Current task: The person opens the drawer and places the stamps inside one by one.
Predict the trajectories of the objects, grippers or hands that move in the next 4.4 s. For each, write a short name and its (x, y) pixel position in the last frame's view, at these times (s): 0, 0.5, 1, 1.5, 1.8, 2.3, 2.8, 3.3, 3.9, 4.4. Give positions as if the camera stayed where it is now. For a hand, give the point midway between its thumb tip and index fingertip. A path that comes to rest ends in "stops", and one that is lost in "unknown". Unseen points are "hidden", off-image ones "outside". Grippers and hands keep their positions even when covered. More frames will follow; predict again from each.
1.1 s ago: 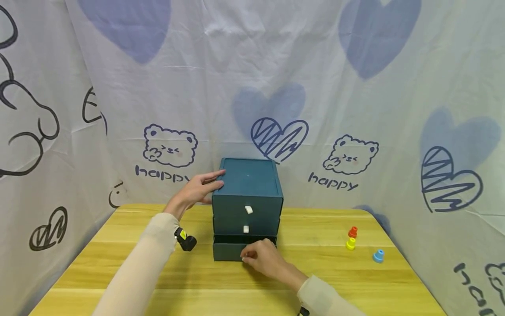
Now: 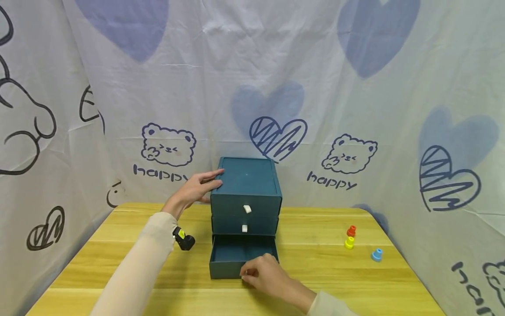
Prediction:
teal drawer: (241, 260) (241, 265) (242, 269) (241, 275) stops
right hand: (240, 271) (239, 280) (237, 287) (236, 294) (237, 297) (237, 295) (253, 266) (301, 233) (336, 231) (341, 235)

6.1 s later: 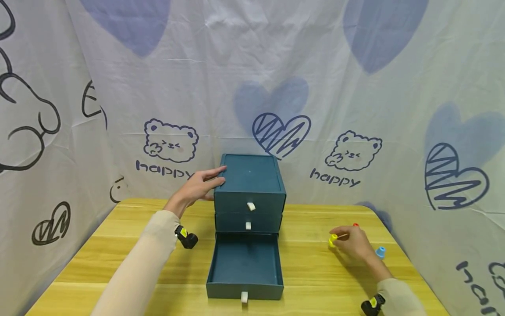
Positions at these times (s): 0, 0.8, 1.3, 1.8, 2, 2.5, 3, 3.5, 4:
yellow stamp: (332, 241) (312, 239) (299, 239) (286, 239) (279, 241) (267, 244) (255, 245) (244, 246) (237, 249)
right hand: (326, 234) (306, 234) (294, 234) (280, 235) (275, 236) (262, 239) (250, 240) (240, 242) (233, 244)

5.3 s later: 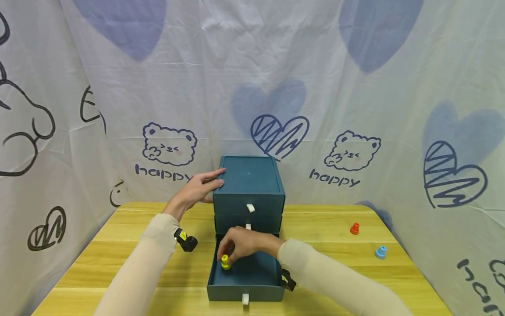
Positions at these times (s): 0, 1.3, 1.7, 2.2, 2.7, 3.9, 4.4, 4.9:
right hand: (223, 257) (232, 255) (248, 246) (273, 235) (291, 228) (328, 213) (337, 212) (341, 216)

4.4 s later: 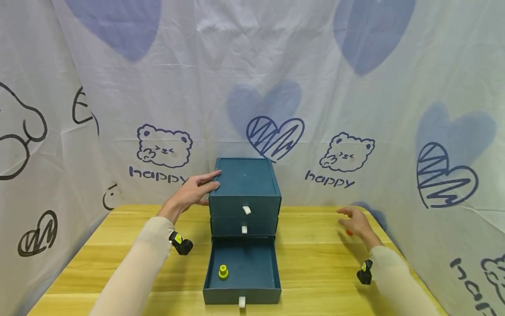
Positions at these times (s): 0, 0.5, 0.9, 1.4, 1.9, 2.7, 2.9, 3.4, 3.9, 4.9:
red stamp: (350, 233) (350, 233) (348, 229) (348, 229) (341, 228) (324, 226) (317, 228) (300, 231) (289, 235) (270, 242)
right hand: (332, 213) (337, 217) (341, 222) (341, 224) (335, 223) (316, 221) (310, 223) (294, 226) (283, 230) (265, 238)

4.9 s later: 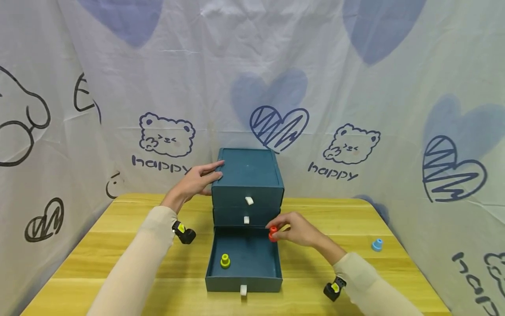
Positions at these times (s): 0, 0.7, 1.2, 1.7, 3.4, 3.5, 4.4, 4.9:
red stamp: (273, 233) (263, 239) (251, 242) (251, 244) (237, 251) (239, 253) (272, 266) (272, 266)
right hand: (267, 229) (253, 235) (242, 238) (241, 239) (228, 246) (228, 246) (239, 245) (257, 239)

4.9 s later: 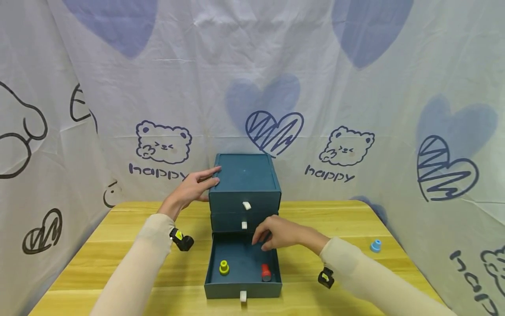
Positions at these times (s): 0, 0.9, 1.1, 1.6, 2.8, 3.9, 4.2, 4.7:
light blue stamp: (376, 246) (376, 246) (376, 246) (376, 246) (375, 246) (371, 245) (358, 237) (329, 234)
right hand: (255, 243) (307, 231) (320, 230) (344, 230) (368, 236) (363, 237) (350, 232) (321, 229)

